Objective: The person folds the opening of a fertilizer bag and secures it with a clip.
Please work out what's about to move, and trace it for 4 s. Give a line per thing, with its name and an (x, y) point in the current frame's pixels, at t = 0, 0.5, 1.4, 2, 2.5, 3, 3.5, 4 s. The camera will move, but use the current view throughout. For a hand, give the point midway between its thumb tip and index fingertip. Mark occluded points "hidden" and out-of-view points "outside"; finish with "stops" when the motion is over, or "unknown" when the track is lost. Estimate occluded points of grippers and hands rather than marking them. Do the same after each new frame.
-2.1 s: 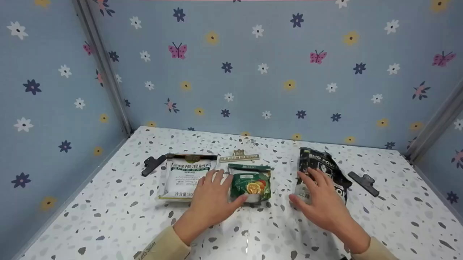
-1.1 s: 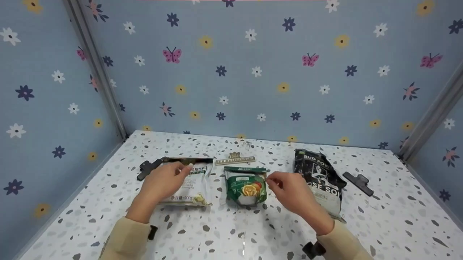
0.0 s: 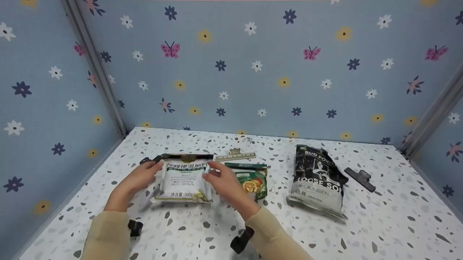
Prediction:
left hand: (154, 159) (158, 160) (156, 158) (152, 146) (150, 143) (151, 142) (146, 142) (146, 145)
right hand: (201, 164) (197, 163) (208, 157) (201, 157) (199, 162) (203, 148) stops

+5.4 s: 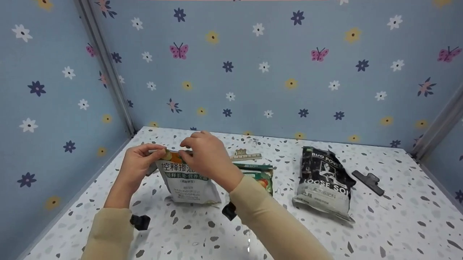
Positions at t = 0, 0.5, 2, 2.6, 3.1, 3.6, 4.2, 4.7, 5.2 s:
black plastic clip: (152, 169) (152, 169) (152, 169) (152, 169) (152, 169) hidden hidden (167, 152) (168, 144)
left hand: (163, 147) (160, 147) (158, 149) (148, 142) (158, 146) (156, 158) (151, 158) (151, 152) (155, 136)
right hand: (177, 147) (171, 150) (200, 157) stops

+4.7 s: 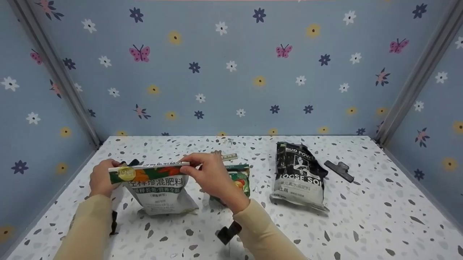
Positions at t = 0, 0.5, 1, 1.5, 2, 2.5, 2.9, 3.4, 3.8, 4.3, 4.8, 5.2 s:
black plastic clip: (130, 163) (129, 155) (131, 149) (129, 145) (150, 153) (151, 161) (154, 165) (153, 165) (150, 164) (152, 160) (156, 153) (162, 148)
left hand: (118, 164) (120, 146) (122, 139) (121, 135) (143, 142) (144, 151) (148, 156) (146, 155) (133, 156) (133, 165) (135, 164) (134, 159)
right hand: (174, 163) (174, 164) (174, 164) (174, 163) (174, 163) (175, 162) (175, 162) (174, 161) (175, 162) (178, 169) (180, 175) (179, 168)

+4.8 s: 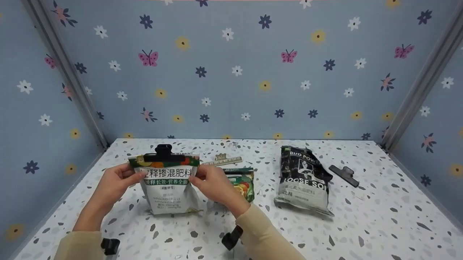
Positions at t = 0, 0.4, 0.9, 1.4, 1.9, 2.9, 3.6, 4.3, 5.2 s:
black plastic clip: (163, 155) (168, 150) (173, 147) (178, 150) (178, 155) (178, 161) stops
left hand: (142, 166) (141, 161) (145, 163) (149, 166) (149, 169) (148, 169) (203, 162) (228, 162) (218, 160)
right hand: (185, 177) (185, 170) (188, 170) (187, 176) (187, 177) (186, 177) (217, 165) (245, 168) (245, 168)

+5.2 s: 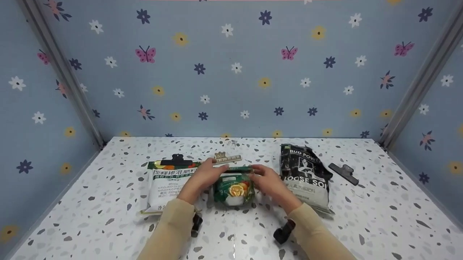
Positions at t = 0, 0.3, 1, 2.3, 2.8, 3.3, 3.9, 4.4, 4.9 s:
right hand: (245, 167) (249, 166) (252, 160) (252, 155) (255, 157) (256, 158) (237, 156) (226, 162) (243, 165)

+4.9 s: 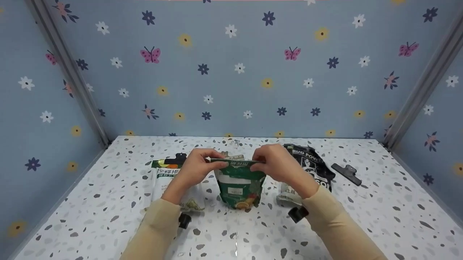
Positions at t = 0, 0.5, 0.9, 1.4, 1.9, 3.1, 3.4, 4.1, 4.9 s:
silver metal clip: (231, 156) (231, 156) (231, 156) (231, 156) (231, 156) (231, 153) (232, 147) (239, 143) (238, 161)
left hand: (222, 159) (221, 159) (215, 147) (219, 134) (219, 145) (222, 151) (225, 138) (239, 132) (241, 149)
right hand: (246, 164) (256, 164) (256, 163) stops

